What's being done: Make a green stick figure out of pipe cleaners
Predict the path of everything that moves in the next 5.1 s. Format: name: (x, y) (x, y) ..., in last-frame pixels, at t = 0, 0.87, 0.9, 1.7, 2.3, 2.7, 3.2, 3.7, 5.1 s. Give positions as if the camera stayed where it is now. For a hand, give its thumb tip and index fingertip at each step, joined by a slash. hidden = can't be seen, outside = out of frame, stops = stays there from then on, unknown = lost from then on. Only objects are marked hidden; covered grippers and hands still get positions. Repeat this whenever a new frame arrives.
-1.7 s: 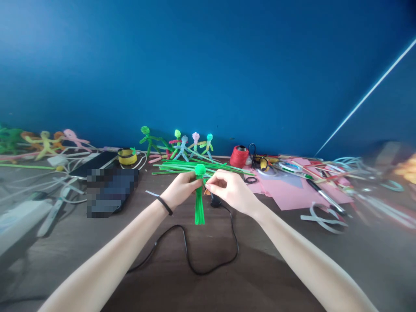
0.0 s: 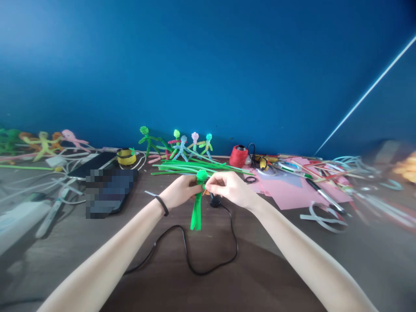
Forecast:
green pipe cleaner stick figure: (198, 198) (203, 189) (203, 189) (202, 199) (205, 201) (204, 197) (208, 200) (206, 199) (204, 193)
left hand: (203, 188)/(203, 192) (203, 180)/(201, 181) (203, 179)/(201, 182) (209, 189)/(207, 191) (208, 190)/(205, 193) (206, 187)/(201, 191) (212, 191)/(214, 193) (212, 189)/(212, 191) (207, 181)/(204, 186)
right hand: (207, 188)/(208, 191) (208, 187)/(209, 187) (209, 187)/(209, 187) (215, 183)/(212, 184) (209, 184)/(211, 187) (211, 188)/(211, 181) (211, 187)/(212, 190) (212, 183)/(213, 181) (211, 192)/(215, 204)

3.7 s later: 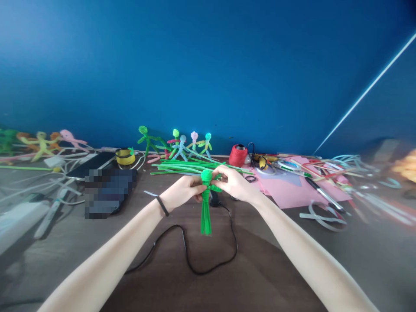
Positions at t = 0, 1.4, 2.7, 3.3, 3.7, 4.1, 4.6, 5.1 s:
green pipe cleaner stick figure: (205, 198) (203, 192) (203, 195) (203, 197) (200, 191) (201, 190) (204, 195) (205, 196)
left hand: (211, 188)/(211, 190) (206, 180)/(203, 185) (207, 183)/(212, 183) (206, 187)/(210, 189) (203, 180)/(203, 182) (205, 178)/(206, 180) (210, 186)/(212, 182) (211, 186)/(215, 183)
right hand: (211, 183)/(212, 180) (210, 191)/(214, 203) (214, 189)/(209, 180) (215, 185)/(212, 184) (208, 187)/(205, 186) (207, 190)/(208, 196) (210, 196)/(210, 183) (209, 198)/(208, 188)

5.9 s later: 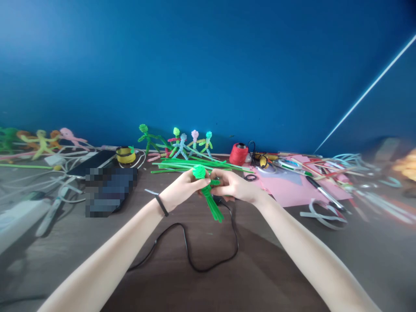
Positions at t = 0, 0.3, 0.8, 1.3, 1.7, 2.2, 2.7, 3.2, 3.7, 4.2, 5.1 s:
green pipe cleaner stick figure: (207, 192) (206, 192) (207, 199) (208, 195) (210, 204) (210, 198) (209, 184) (208, 194) (207, 202) (206, 196) (206, 196)
left hand: (211, 181)/(209, 180) (206, 182)/(206, 182) (211, 190)/(209, 189) (211, 185)/(210, 183) (213, 194)/(210, 190) (212, 188)/(204, 187) (208, 177)/(201, 176) (211, 183)/(209, 179) (213, 190)/(211, 185) (210, 185)/(208, 182) (210, 186)/(209, 187)
right hand: (211, 192)/(213, 185) (211, 192)/(212, 184) (211, 182)/(210, 183) (214, 180)/(213, 181) (213, 184)/(216, 186) (212, 182)/(213, 185) (210, 183)/(208, 181) (214, 187)/(214, 181) (214, 185)/(214, 189) (213, 189)/(212, 179) (210, 182)/(210, 187)

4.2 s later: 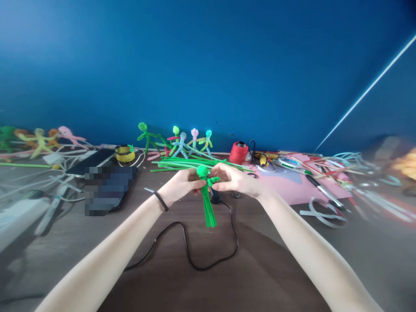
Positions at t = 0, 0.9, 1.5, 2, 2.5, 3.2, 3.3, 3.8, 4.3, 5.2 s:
green pipe cleaner stick figure: (205, 194) (206, 194) (208, 188) (205, 190) (204, 191) (204, 193) (204, 193) (205, 199) (206, 206) (208, 192)
left hand: (209, 183)/(208, 181) (210, 184)/(208, 185) (210, 179)/(209, 175) (207, 177)/(205, 180) (209, 176)/(205, 180) (204, 180)/(204, 181) (205, 180)/(204, 181) (210, 187)/(207, 190) (213, 194)/(210, 191) (207, 179)/(202, 184)
right hand: (213, 188)/(212, 178) (209, 180)/(210, 185) (208, 183)/(210, 176) (208, 186)/(207, 177) (208, 186)/(205, 181) (209, 186)/(206, 181) (210, 184)/(208, 180) (212, 187)/(211, 187) (211, 186)/(211, 190) (210, 181)/(208, 182)

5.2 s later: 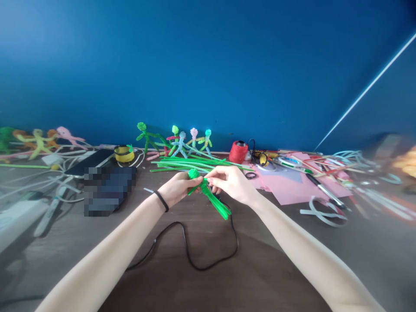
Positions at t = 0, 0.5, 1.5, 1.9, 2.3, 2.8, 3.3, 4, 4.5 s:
green pipe cleaner stick figure: (207, 192) (208, 191) (205, 210) (204, 204) (200, 193) (201, 211) (200, 201) (199, 206) (199, 210)
left hand: (206, 179)/(202, 184) (206, 180)/(204, 183) (209, 198)/(209, 199) (210, 195)/(204, 197) (201, 183)/(197, 186) (206, 200)/(206, 199) (204, 191)/(202, 194) (203, 194)/(204, 192) (205, 199)/(203, 201)
right hand: (209, 181)/(207, 182) (208, 182)/(207, 182) (209, 188)/(211, 188) (207, 187)/(210, 190) (210, 189)/(209, 193) (210, 194)/(210, 192) (208, 185)/(209, 192) (211, 195)/(210, 197) (207, 190)/(209, 192)

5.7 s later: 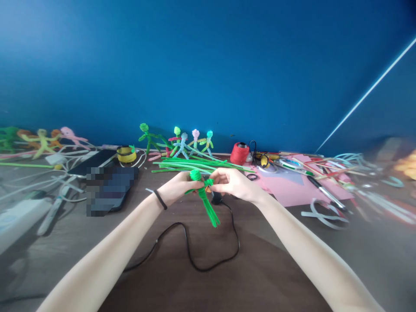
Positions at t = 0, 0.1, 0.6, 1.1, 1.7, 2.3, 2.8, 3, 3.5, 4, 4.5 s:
green pipe cleaner stick figure: (203, 195) (203, 196) (200, 203) (201, 202) (201, 203) (203, 199) (202, 198) (202, 198) (202, 198) (202, 201) (203, 202)
right hand: (210, 190)/(211, 184) (211, 191)/(212, 185) (212, 188)/(213, 190) (211, 189)/(213, 192) (210, 189)/(211, 190) (212, 184)/(208, 185) (210, 181)/(212, 191) (212, 183)/(211, 192) (212, 186)/(212, 190) (211, 185)/(213, 193) (209, 194)/(211, 194)

